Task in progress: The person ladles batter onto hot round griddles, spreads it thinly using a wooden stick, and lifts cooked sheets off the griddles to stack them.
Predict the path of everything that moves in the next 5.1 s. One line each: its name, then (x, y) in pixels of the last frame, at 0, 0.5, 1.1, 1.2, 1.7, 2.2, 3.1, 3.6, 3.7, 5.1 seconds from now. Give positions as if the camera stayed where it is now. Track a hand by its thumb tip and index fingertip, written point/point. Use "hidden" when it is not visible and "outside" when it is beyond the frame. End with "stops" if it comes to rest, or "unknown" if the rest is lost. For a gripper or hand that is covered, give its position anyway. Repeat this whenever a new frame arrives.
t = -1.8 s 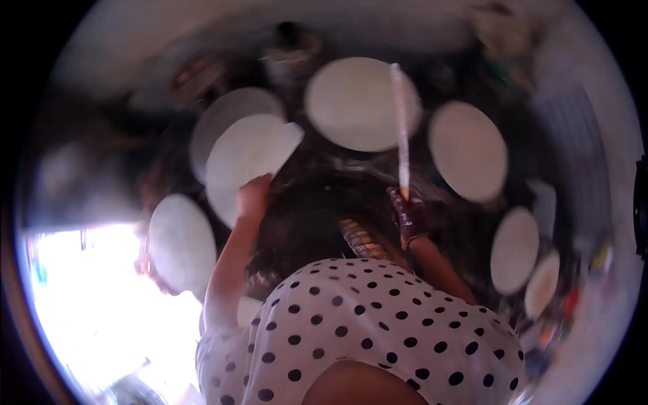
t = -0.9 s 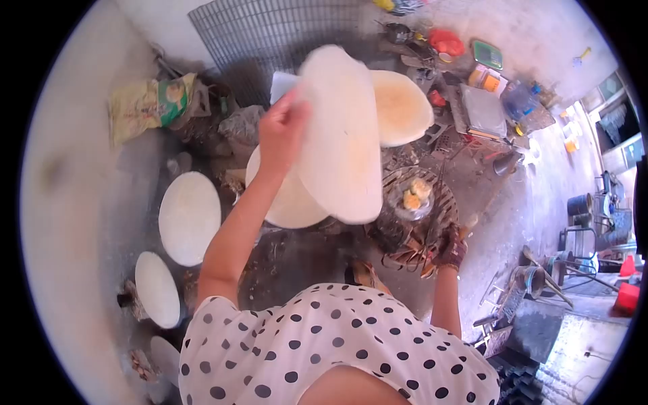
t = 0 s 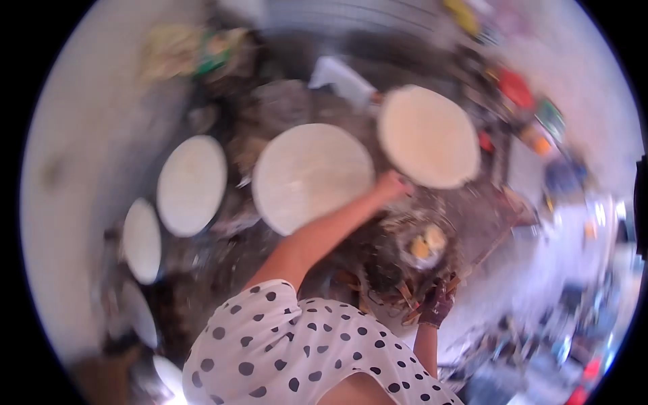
long wooden spreading stick: (474, 265) (214, 312) outside outside (266, 404) outside outside outside outside (159, 316)
metal ladle: hidden (249, 394) (279, 387) (285, 398) (289, 401) outside outside outside outside (141, 356)
left hand: (406, 189)/(402, 184) (251, 397)/(250, 396) (274, 388)/(275, 387) (281, 396)/(281, 395) (287, 402)/(287, 400) outside outside outside outside (141, 358)/(140, 352)
right hand: (441, 282)/(443, 277) (239, 324)/(242, 326) outside/(246, 404) outside (259, 399)/(257, 399) outside outside outside outside (172, 313)/(165, 307)

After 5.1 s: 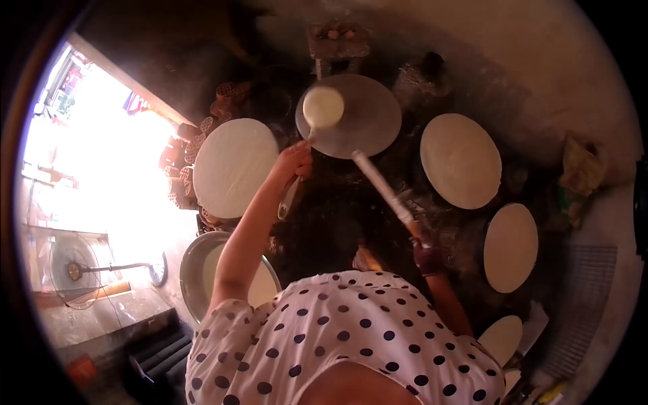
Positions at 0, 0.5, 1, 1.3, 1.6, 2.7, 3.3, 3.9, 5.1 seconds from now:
long wooden spreading stick: (391, 198) (412, 133) (379, 117) (373, 115) (371, 115) (352, 97) (349, 102) (345, 99) (340, 109)
metal ladle: (309, 142) (367, 110) (352, 95) (347, 91) (311, 87) (286, 152) (276, 163) (276, 168) (290, 201)
left hand: (306, 145)/(317, 141) (370, 118)/(367, 120) (356, 97)/(355, 90) (349, 98)/(346, 89) (318, 93)/(310, 83) (283, 167)/(288, 160) (276, 177)/(281, 169) (275, 182)/(280, 173) (292, 211)/(295, 203)
right hand: (411, 237)/(416, 225) (423, 161)/(427, 148) (379, 137)/(383, 139) (372, 135)/(374, 136) (370, 132)/(375, 133) (367, 113)/(369, 114) (370, 114)/(367, 114) (368, 113)/(371, 114) (369, 122)/(371, 121)

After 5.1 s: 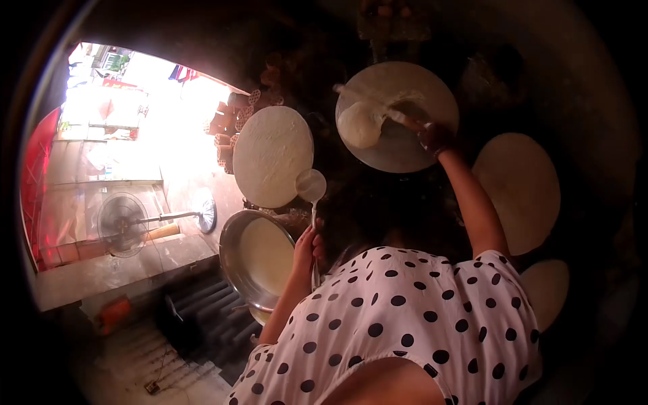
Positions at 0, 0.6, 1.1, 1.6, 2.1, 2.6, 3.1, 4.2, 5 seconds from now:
long wooden spreading stick: (387, 111) (368, 153) (376, 168) (408, 182) (440, 169) (424, 149) (426, 133) (394, 146) (386, 201)
metal ladle: (313, 218) (299, 231) (282, 242) (292, 235) (321, 215) (332, 209) (334, 213) (329, 159) (313, 226)
left hand: (312, 230)/(318, 219) (297, 244)/(304, 233) (281, 254)/(289, 244) (290, 249)/(299, 239) (315, 232)/(325, 221) (325, 226)/(336, 215) (327, 229)/(337, 218) (328, 167)/(336, 160) (309, 243)/(320, 230)
right hand: (419, 133)/(422, 130) (370, 176)/(376, 178) (372, 189)/(368, 195) (408, 198)/(405, 206) (443, 186)/(437, 193) (422, 169)/(428, 163) (434, 158)/(435, 149) (414, 187)/(412, 186) (389, 239)/(396, 228)

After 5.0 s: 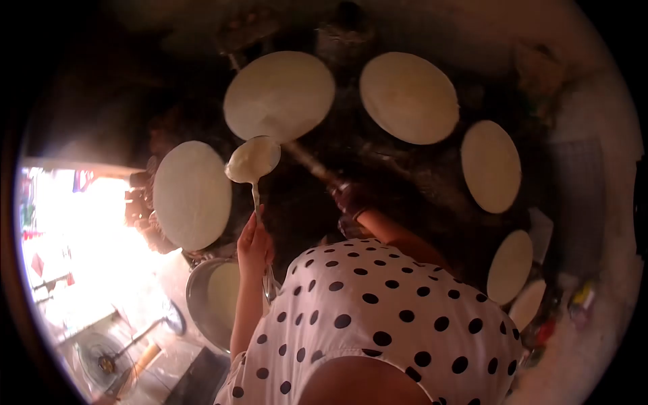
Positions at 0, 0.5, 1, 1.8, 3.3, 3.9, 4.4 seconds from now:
long wooden spreading stick: (309, 162) (454, 114) (442, 67) (475, 49) (524, 294) (511, 163) (449, 133)
metal ladle: (257, 202) (355, 154) (375, 107) (327, 82) (518, 217) (465, 96) (418, 82)
thin round pancake sheet: (409, 98) (409, 98) (401, 106) (421, 83) (525, 308) stops
left hand: (262, 221)/(266, 205) (348, 170)/(354, 162) (376, 121)/(375, 116) (334, 97)/(329, 91) (516, 218)/(517, 220) (468, 98)/(465, 103) (419, 83)/(420, 84)
right hand: (333, 192)/(332, 181) (451, 149)/(455, 158) (444, 87)/(451, 86) (470, 73)/(473, 79) (517, 309)/(517, 307) (512, 205)/(518, 194) (449, 163)/(456, 154)

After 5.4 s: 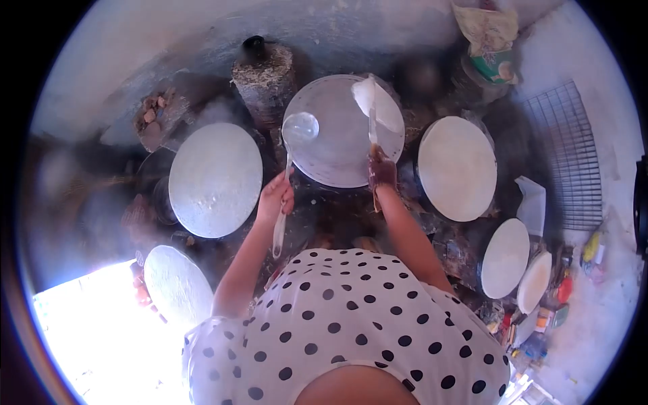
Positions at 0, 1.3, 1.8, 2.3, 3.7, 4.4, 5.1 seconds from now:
long wooden spreading stick: (373, 135) (364, 112) (349, 128) (357, 132) (310, 173) (357, 191) (395, 150)
metal ladle: (288, 170) (283, 236) (287, 233) (286, 241) (271, 296) (273, 292) (304, 260)
left hand: (286, 179)/(292, 169) (288, 256)/(288, 239) (291, 252)/(290, 237) (293, 259)/(291, 243) (276, 313)/(276, 298) (277, 309)/(278, 294) (305, 281)/(308, 264)
right hand: (372, 157)/(379, 147) (382, 129)/(383, 124) (377, 138)/(373, 129) (388, 134)/(382, 126) (316, 191)/(320, 194) (362, 210)/(361, 216) (394, 161)/(388, 168)

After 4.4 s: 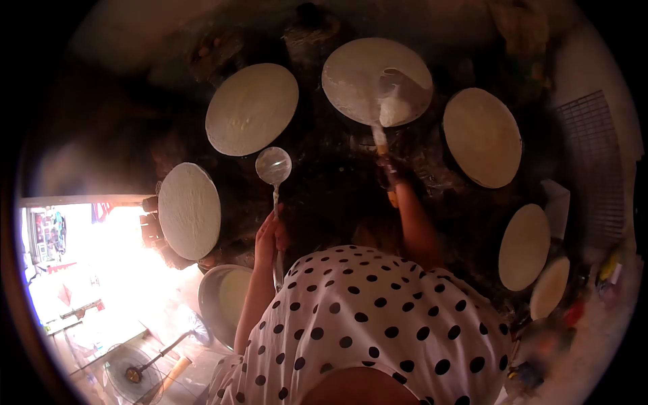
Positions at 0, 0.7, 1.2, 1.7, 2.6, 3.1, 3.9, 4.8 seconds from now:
long wooden spreading stick: (380, 137) (419, 106) (399, 106) (396, 103) (376, 125) (389, 130) (518, 110) (546, 98)
metal ladle: (275, 200) (314, 164) (315, 161) (321, 167) (358, 109) (324, 150) (432, 143) (423, 147)
thin round pancake sheet: (482, 138) (482, 138) (482, 138) (482, 138) (482, 138) (482, 138) (474, 140) (504, 124)
left hand: (275, 218)/(280, 206) (310, 183)/(316, 173) (310, 179)/(317, 170) (316, 185)/(324, 176) (357, 110)/(359, 117) (321, 153)/(331, 155) (431, 165)/(429, 154) (421, 162)/(422, 154)
right hand: (382, 155)/(380, 163) (418, 115)/(412, 123) (396, 121)/(400, 116) (404, 120)/(404, 119) (387, 146)/(386, 148) (391, 135)/(391, 133) (519, 132)/(522, 138) (542, 116)/(544, 121)

